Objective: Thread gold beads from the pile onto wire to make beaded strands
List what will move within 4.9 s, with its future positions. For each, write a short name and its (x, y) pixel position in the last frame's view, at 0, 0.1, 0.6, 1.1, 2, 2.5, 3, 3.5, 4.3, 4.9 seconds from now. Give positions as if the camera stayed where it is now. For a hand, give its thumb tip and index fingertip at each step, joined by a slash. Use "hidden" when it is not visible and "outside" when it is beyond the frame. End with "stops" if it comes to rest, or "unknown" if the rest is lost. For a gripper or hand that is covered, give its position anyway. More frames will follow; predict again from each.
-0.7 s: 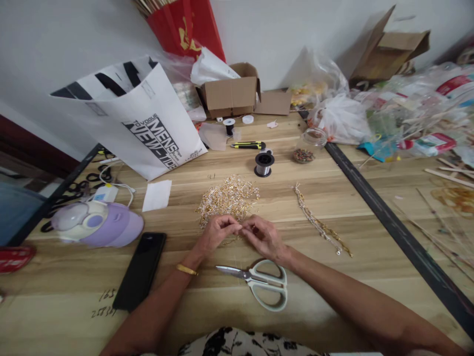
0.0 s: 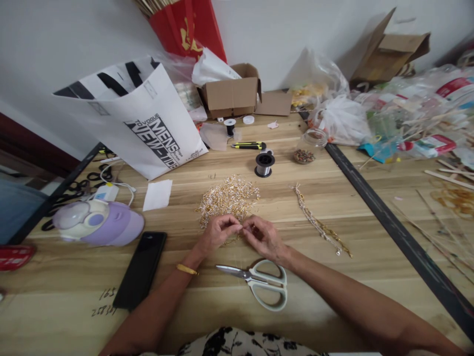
thin wire threaded with gold beads: (238, 234) (238, 234) (238, 232) (240, 232) (234, 235) (244, 230) (251, 227) (253, 228) stops
left hand: (242, 227)/(239, 231) (242, 227)/(239, 231) (236, 221)/(234, 227) (232, 221)/(230, 226) (236, 227)/(236, 231) (241, 226)/(240, 230) (244, 234)/(244, 237) (239, 232)/(240, 236) (241, 236)/(241, 233) (240, 232)/(241, 228)
right hand: (244, 232)/(244, 232) (244, 232)/(244, 232) (246, 229)/(246, 229) (258, 226)/(255, 225) (231, 230)/(236, 229) (250, 222)/(254, 226) (263, 218)/(265, 219) (269, 216)/(271, 221) (268, 219)/(270, 223) (267, 220)/(269, 223)

